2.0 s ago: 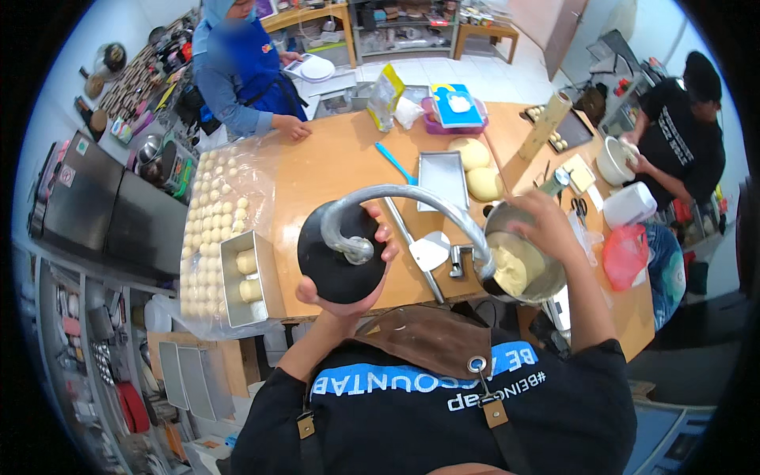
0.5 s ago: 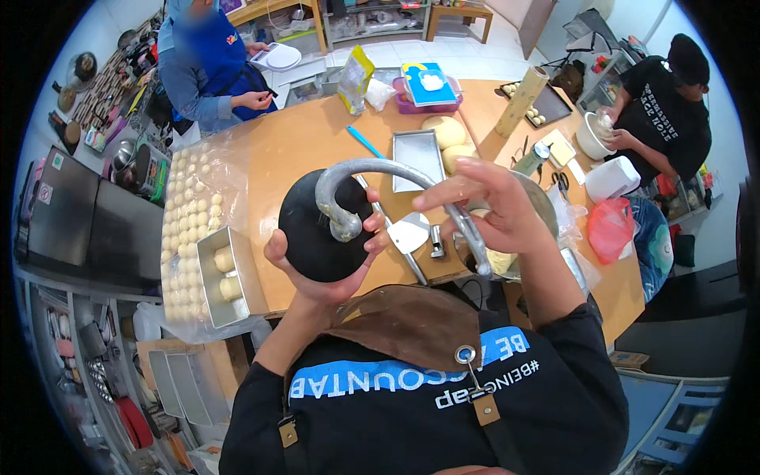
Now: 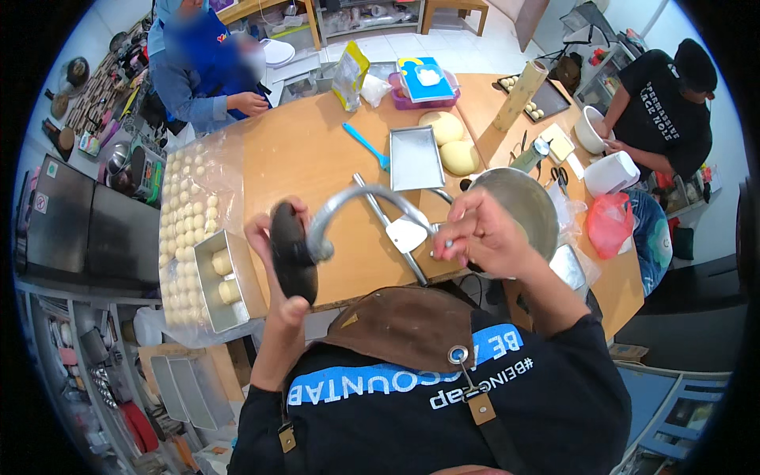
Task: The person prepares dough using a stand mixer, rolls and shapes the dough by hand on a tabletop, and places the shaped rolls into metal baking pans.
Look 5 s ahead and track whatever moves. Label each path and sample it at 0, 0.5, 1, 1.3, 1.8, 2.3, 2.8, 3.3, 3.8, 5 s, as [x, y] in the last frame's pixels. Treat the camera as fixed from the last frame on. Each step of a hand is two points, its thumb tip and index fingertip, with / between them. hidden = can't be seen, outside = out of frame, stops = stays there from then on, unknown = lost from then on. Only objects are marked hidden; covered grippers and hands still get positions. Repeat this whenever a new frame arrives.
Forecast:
metal dough hook with black disc: [318, 233] [265, 243] [333, 215] [361, 172] [351, 144] [374, 132] stops
steel mixing bowl: [513, 216] [511, 225] [506, 226] [507, 225] [508, 218] [512, 212] [507, 224] [507, 230] [509, 234] [213, 427]
large lump of yellow dough: [493, 245] [491, 241] [483, 242] [485, 238] [489, 232] [495, 225] [485, 235] [486, 247] [484, 253] [234, 435]
left hand: [309, 301]/[276, 213] [237, 271]/[261, 230] [321, 226]/[328, 218] [351, 188]/[352, 183] [341, 156]/[340, 154] [363, 143]/[358, 142] [345, 157]/[334, 154] [308, 287]/[300, 281] [310, 287]/[306, 279] [151, 361]/[179, 347]
right hand: [455, 243]/[452, 209] [491, 268]/[494, 218] [499, 262]/[491, 217] [495, 269]/[489, 230] [502, 255]/[506, 227] [511, 250]/[517, 224] [501, 265]/[482, 221] [503, 243]/[483, 235] [515, 255]/[492, 246] [392, 239]/[403, 204]

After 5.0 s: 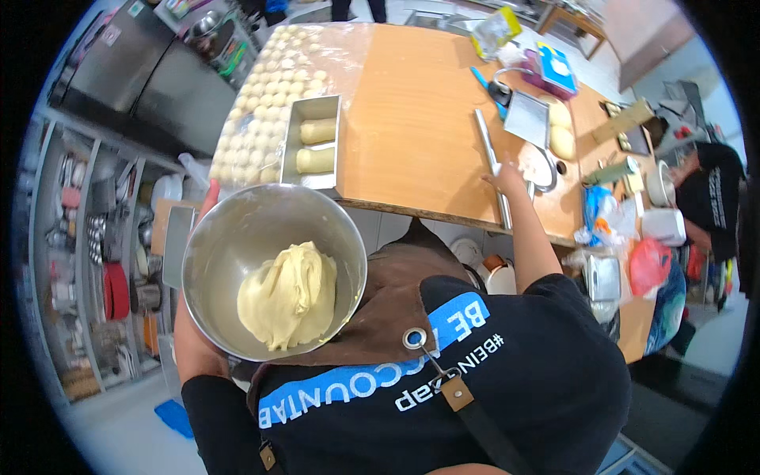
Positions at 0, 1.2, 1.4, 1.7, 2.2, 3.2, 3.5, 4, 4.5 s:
steel mixing bowl: [274, 272] [343, 243] [335, 239] [326, 233] [325, 229] [323, 229] [327, 223] [325, 226] [334, 227]
large lump of yellow dough: [287, 297] [341, 269] [329, 275] [326, 258] [320, 253] [315, 255] [320, 243] [318, 243] [324, 252]
white plastic dough scraper: [500, 173] [281, 261] [298, 261] [325, 176] [318, 178] [297, 273] [281, 172] [292, 174] [269, 261]
left hand: [211, 168]/[257, 168] [309, 119]/[332, 145] [294, 136]/[313, 150] [281, 141]/[295, 156] [276, 139]/[289, 150] [275, 140]/[295, 147] [277, 135]/[293, 144] [278, 135]/[297, 143] [293, 126]/[310, 131]
right hand: [486, 178]/[506, 153] [294, 257]/[286, 254] [325, 254]/[313, 254] [359, 177]/[345, 172] [342, 183]/[328, 167] [323, 243]/[304, 258] [300, 174]/[284, 168] [316, 188]/[291, 190] [279, 260]/[264, 279]

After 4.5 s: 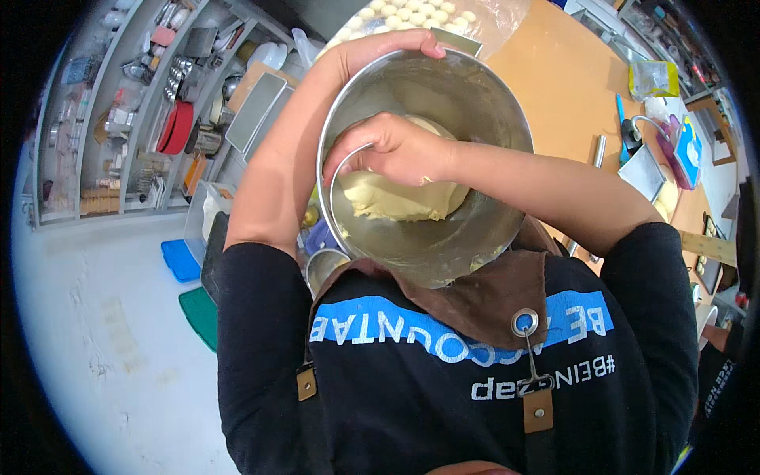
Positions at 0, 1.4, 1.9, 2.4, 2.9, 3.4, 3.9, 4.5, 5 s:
steel mixing bowl: [424, 166] [435, 169] [432, 163] [436, 163] [439, 185] [416, 195] [366, 200] [345, 187] [339, 192]
large lump of yellow dough: [401, 184] [416, 178] [408, 177] [421, 174] [445, 216] [446, 235] [390, 212] hidden [539, 110]
white plastic dough scraper: [344, 166] [493, 187] [469, 218] hidden hidden hidden hidden hidden [542, 109]
left hand: [433, 50]/[447, 63] [470, 53]/[472, 82] [461, 49]/[464, 75] [472, 53]/[474, 80] [513, 90]/[504, 111] [447, 109]/[450, 124] [355, 132]/[376, 141] [319, 133]/[333, 135] [296, 140]/[311, 137]
right hand: [354, 170]/[330, 182] [487, 178]/[482, 171] [464, 201]/[461, 202] [441, 116]/[435, 107] [421, 193]/[411, 179] [378, 230]/[372, 241] [390, 206]/[380, 218] unknown

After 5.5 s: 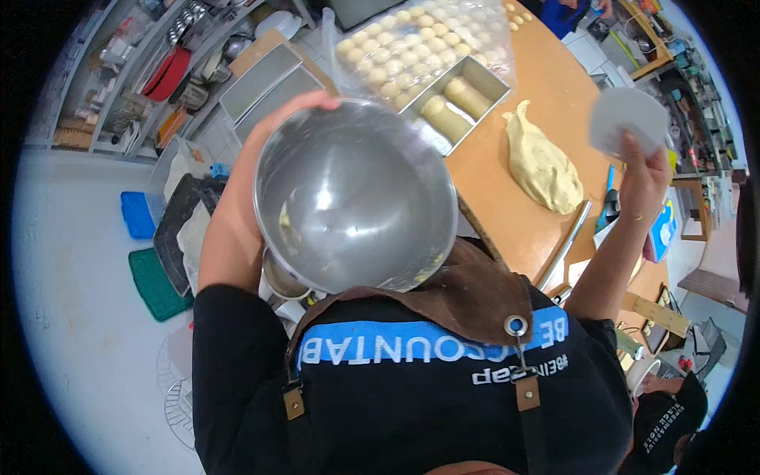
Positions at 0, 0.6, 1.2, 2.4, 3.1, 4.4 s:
steel mixing bowl: [355, 197] [343, 225] [332, 228] [321, 183] [441, 139] [478, 370]
white plastic dough scraper: [628, 122] [297, 167] [291, 241] [559, 192] [565, 266] [394, 369]
left hand: [330, 112]/[345, 108] [364, 128]/[404, 125] [382, 138]/[413, 145] [273, 112]/[295, 104] [407, 54]/[421, 59] [493, 329]/[490, 325]
right hand: [624, 139]/[624, 126] [328, 165]/[318, 151] [299, 228]/[293, 223] [564, 201]/[564, 193] [571, 274]/[579, 258] [431, 373]/[419, 359]

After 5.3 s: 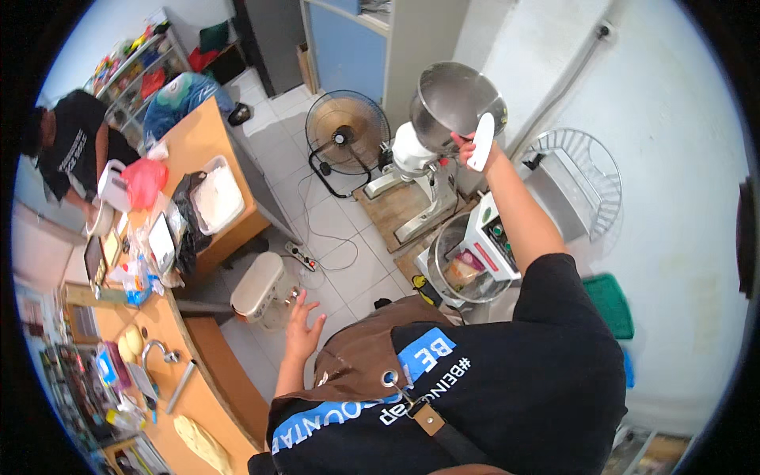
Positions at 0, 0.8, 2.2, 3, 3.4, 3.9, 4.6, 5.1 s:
steel mixing bowl: [458, 109] [446, 95] hidden hidden hidden hidden hidden hidden
white plastic dough scraper: [482, 141] [462, 119] [192, 449] [199, 437] [198, 458] [205, 444] [205, 455] [191, 470]
left hand: [321, 319]/[314, 307] [299, 375]/[291, 371] [225, 427]/[208, 440] [230, 437]/[222, 438] [220, 429]/[208, 445] [223, 438]/[208, 447] [225, 441]/[216, 450] [212, 440]/[207, 452]
right hand: [469, 135]/[463, 136] [462, 107]/[449, 111] [198, 429]/[192, 423] [212, 421]/[203, 420] [210, 438]/[203, 439] [213, 428]/[206, 427] [215, 434]/[209, 436] [201, 450]/[195, 450]

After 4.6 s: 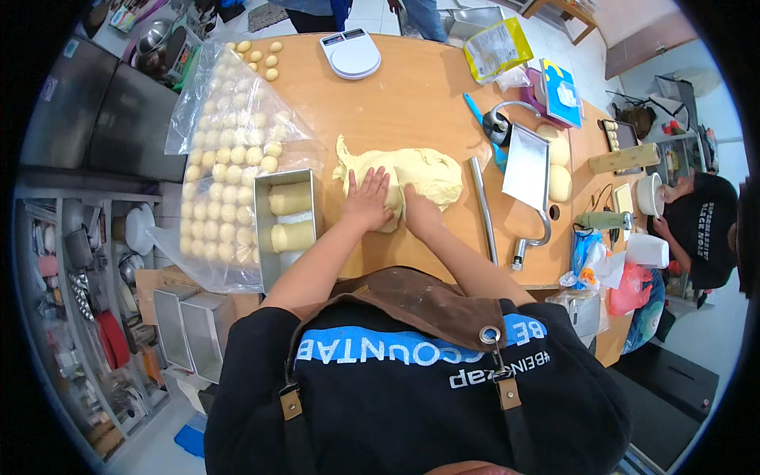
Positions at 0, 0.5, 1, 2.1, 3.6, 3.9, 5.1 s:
large lump of yellow dough: [404, 179] [414, 177] [431, 177] stops
smaller piece of yellow dough: hidden hidden [370, 196] [367, 181] [378, 187] [374, 227] [358, 178]
white plastic dough scraper: [401, 203] [396, 161] [401, 203] [467, 249] [461, 267] stops
left hand: [392, 212]/[385, 175] [402, 186]/[390, 154] [387, 193]/[379, 162] [382, 226]/[394, 200] [377, 202]/[387, 191] [381, 252]/[383, 229] [373, 194]/[331, 181]
right hand: [410, 213]/[411, 195] [402, 169]/[407, 155] [410, 210]/[411, 193] [465, 248]/[482, 236] [373, 197]/[370, 184] [378, 249]/[380, 222] [348, 167]/[356, 146]

